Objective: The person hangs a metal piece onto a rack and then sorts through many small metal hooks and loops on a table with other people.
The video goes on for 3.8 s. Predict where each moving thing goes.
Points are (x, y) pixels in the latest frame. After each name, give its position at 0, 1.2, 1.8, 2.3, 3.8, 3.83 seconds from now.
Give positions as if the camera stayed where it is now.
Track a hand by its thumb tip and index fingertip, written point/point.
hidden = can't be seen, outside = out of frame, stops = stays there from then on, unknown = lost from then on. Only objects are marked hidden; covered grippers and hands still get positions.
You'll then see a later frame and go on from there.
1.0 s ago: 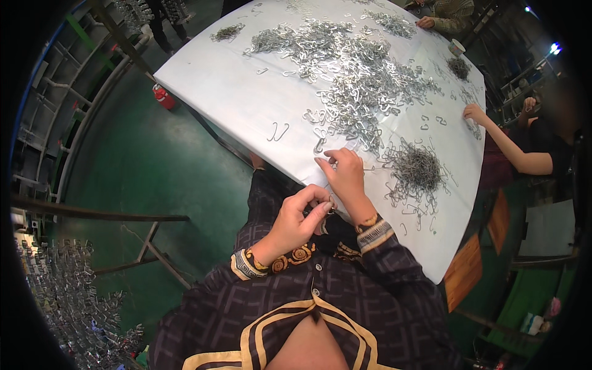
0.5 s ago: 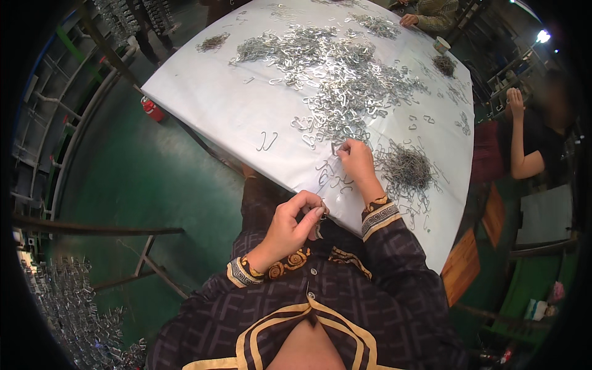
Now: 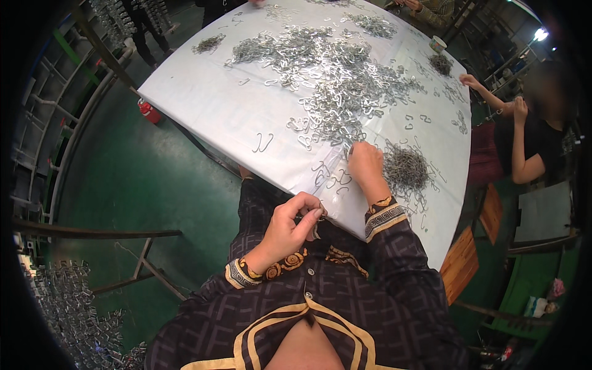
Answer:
bunch of linked metal hooks and loops: (318, 220) (322, 225) (327, 229) (327, 226) (335, 212) (334, 215)
small silver metal loop: (349, 149) (333, 184) (329, 215) (334, 224) stops
left hand: (319, 211)/(319, 209) (323, 216)/(323, 217) (320, 222)/(319, 219) (319, 226)/(321, 220) (336, 207)/(335, 206) (331, 213)/(331, 212)
right hand: (351, 156)/(353, 156) (336, 184)/(338, 182) (327, 212)/(333, 216) (326, 222)/(331, 223) stops

